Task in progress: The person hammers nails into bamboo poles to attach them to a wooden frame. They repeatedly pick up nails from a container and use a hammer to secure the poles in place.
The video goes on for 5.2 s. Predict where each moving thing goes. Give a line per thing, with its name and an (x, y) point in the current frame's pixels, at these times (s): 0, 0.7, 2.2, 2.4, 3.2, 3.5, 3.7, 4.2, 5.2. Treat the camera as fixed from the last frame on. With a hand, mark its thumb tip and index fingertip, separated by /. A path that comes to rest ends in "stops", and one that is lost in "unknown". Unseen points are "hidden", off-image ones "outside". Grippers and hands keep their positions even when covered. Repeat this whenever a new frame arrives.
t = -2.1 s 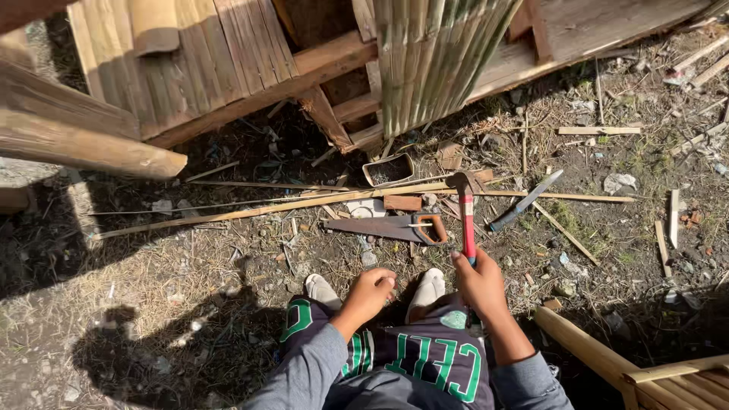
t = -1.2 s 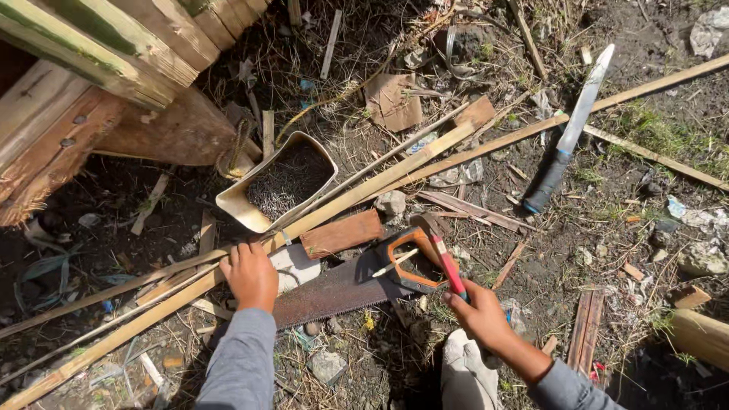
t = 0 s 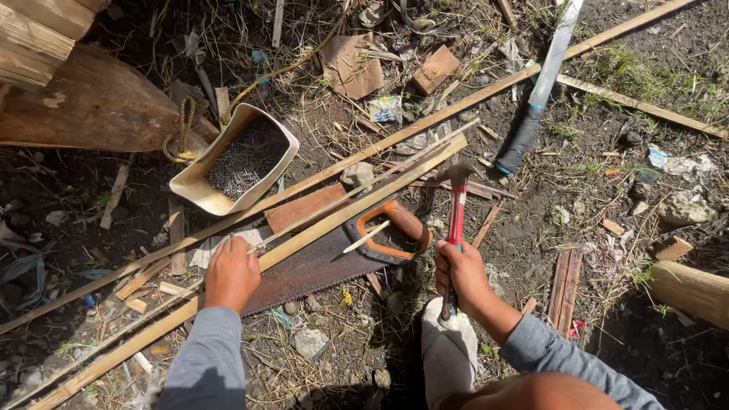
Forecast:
red-handled claw hammer: (456, 228) (460, 228) (461, 237) (459, 230) hidden hidden outside (66, 50) (37, 55)
tan bamboo slat: (245, 273) (234, 263) (310, 218) (337, 231) outside outside hidden outside hidden
greenish bamboo slat: (260, 245) (1, 406) stops
left hand: (252, 254)/(244, 248) (235, 274)/(228, 256) (257, 280)/(238, 272) (308, 291)/(290, 277) (89, 253)/(86, 240) unknown
right hand: (441, 244)/(446, 255) (444, 242)/(449, 254) (426, 242)/(434, 254) (432, 234)/(435, 239) unknown

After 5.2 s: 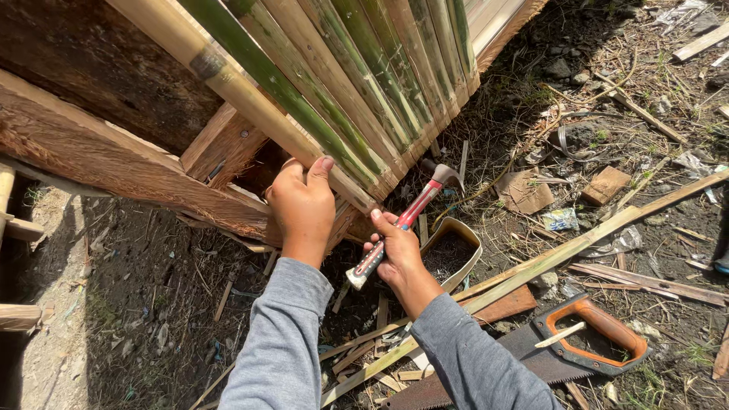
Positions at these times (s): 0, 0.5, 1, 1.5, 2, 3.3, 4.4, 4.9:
red-handled claw hammer: (410, 216) (408, 208) (409, 199) (411, 194) (415, 196) (438, 187) (452, 272) (450, 274)
tan bamboo slat: (239, 91) (254, 93) (282, 118) (377, 183) (387, 190) (315, 133) (353, 100) (353, 95)
left hand: (328, 154)/(323, 163) (324, 135)/(322, 144) (322, 132)/(323, 137) (412, 270)/(413, 269) (399, 303)/(400, 302) (421, 210)/(430, 195) (422, 187)/(434, 179) (426, 182)/(433, 176)
right hand: (376, 210)/(381, 214) (374, 200)/(380, 204) (373, 190)/(381, 198) (387, 185)/(394, 201) (395, 188)/(399, 204) (397, 196)/(409, 204) (448, 318)/(412, 312) (448, 299)/(416, 303)

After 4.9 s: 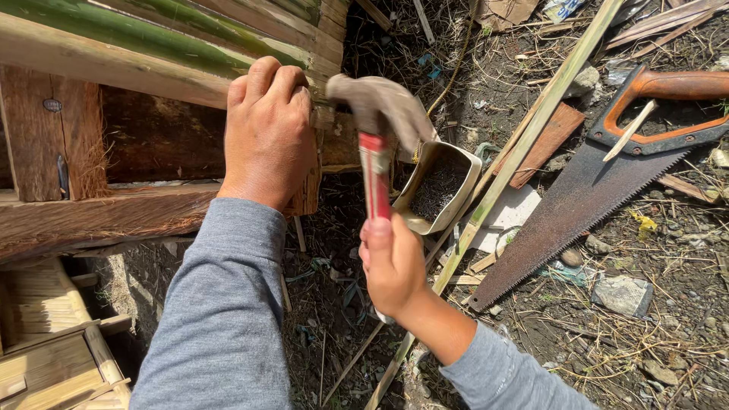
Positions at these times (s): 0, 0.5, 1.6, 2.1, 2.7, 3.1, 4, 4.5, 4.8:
red-handled claw hammer: (376, 188) (360, 189) (380, 192) (455, 235) (467, 221) (395, 232) (379, 119) (386, 77) (423, 168)
tan bamboo slat: (125, 66) (126, 76) (115, 80) (84, 68) (78, 80) (111, 78) (207, 81) (206, 84) (196, 92)
left hand: (299, 106)/(303, 95) (284, 100)/(275, 85) (260, 83)/(261, 91) (259, 81)/(259, 91) (261, 85)/(263, 95) (254, 96)/(250, 100) (253, 84)/(257, 84) (263, 91)/(266, 95) (264, 90)/(262, 92)
right hand: (379, 216)/(365, 236) (363, 209)/(369, 232) (385, 215)/(380, 238) (437, 257)/(401, 250) (434, 251)/(407, 236) (390, 254)/(405, 236) (389, 136)/(406, 127) (385, 87)/(411, 80) (429, 194)/(434, 185)

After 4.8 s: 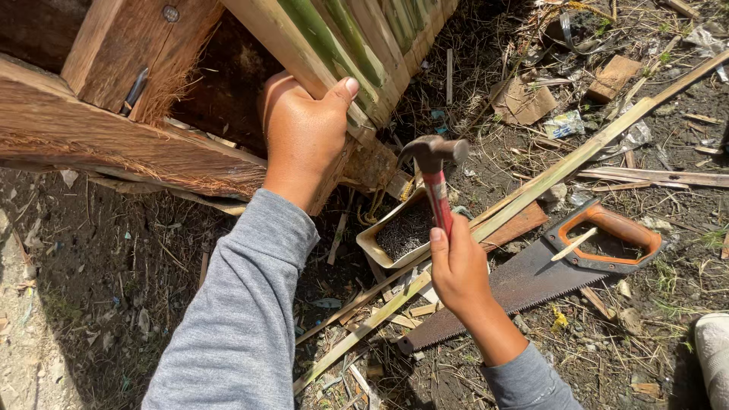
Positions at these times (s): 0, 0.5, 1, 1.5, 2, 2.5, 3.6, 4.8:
red-handled claw hammer: (440, 205) (397, 216) (422, 242) (415, 200) (419, 245) (397, 205) (426, 246) (393, 192)
tan bamboo slat: (285, 48) (221, 25) (200, 13) (180, 5) (185, 3) outside outside outside
left hand: (352, 80)/(344, 79) (366, 70)/(354, 73) (365, 67)/(351, 70) (364, 66)/(349, 68) (365, 68)/(355, 69) (367, 68)/(356, 68) (368, 71)/(358, 72) (362, 76)/(353, 77)
right hand: (438, 230)/(441, 223) (396, 229)/(398, 214) (417, 263)/(423, 241) (423, 214)/(429, 190) (419, 259)/(391, 256) (420, 235)/(384, 236) (415, 246)/(394, 245) (391, 218)/(386, 229)

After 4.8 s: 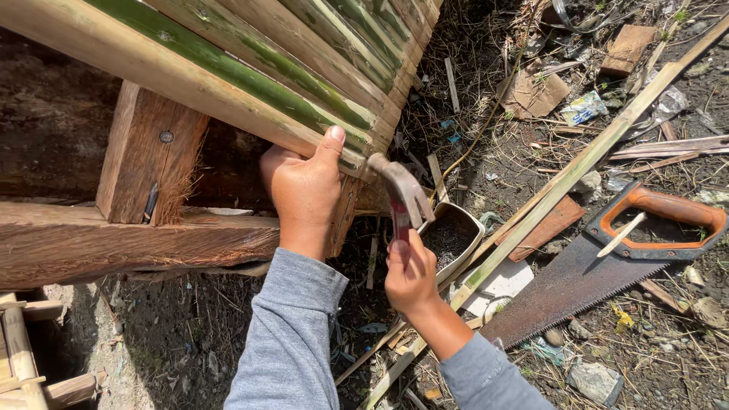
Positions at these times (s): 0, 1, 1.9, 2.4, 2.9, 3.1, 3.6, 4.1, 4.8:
red-handled claw hammer: (400, 222) (432, 251) (514, 266) (498, 238) (490, 240) (406, 217) (372, 217) (359, 220) (334, 232)
tan bamboo slat: (182, 82) (187, 95) (326, 134) (326, 134) (326, 134) (326, 134) (65, 28) (65, 53) (66, 78)
left hand: (337, 132)/(330, 133) (337, 132)/(330, 131) (441, 249)/(436, 239) (435, 247)/(426, 251) (373, 231)/(374, 217) (196, 118)/(216, 113) (165, 105)/(174, 82) (216, 137)/(225, 124) (213, 139)/(223, 134)
right hand: (401, 249)/(400, 258) (432, 256)/(404, 265) (513, 293)/(508, 300) (494, 277)/(494, 290) (483, 283)/(479, 296) (406, 277)/(398, 270) (375, 280)/(367, 263) (367, 285)/(350, 286) (339, 299)/(342, 308)

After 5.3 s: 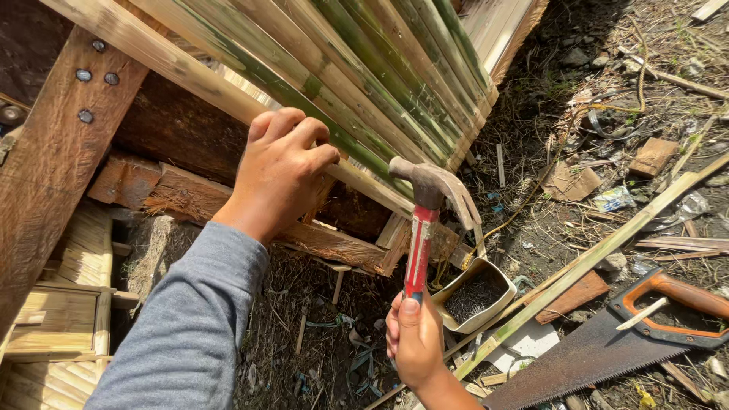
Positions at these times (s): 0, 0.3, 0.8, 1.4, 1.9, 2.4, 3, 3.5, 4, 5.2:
red-handled claw hammer: (418, 253) (442, 267) (454, 254) (439, 253) (423, 248) (418, 286) (428, 258) (425, 321) (407, 233) (464, 224)
tan bamboo slat: (222, 93) (256, 110) (252, 103) (253, 95) (246, 85) stops
left hand: (324, 168)/(332, 159) (314, 131)/(280, 123) (290, 77)/(287, 77) (285, 66)/(213, 68) (332, 66)/(340, 41) (338, 48)/(349, 29) (337, 57)/(345, 42) (336, 53)/(342, 44) (352, 56)/(352, 40) (375, 195)/(377, 182)
right hand: (410, 298)/(396, 308) (435, 300)/(420, 315) (447, 290)/(434, 304) (437, 287)/(427, 300) (423, 285)/(411, 302) (402, 299)/(396, 304) (415, 296)/(402, 301) (409, 304)/(408, 308) (402, 275)/(389, 282) (468, 253)/(464, 267)

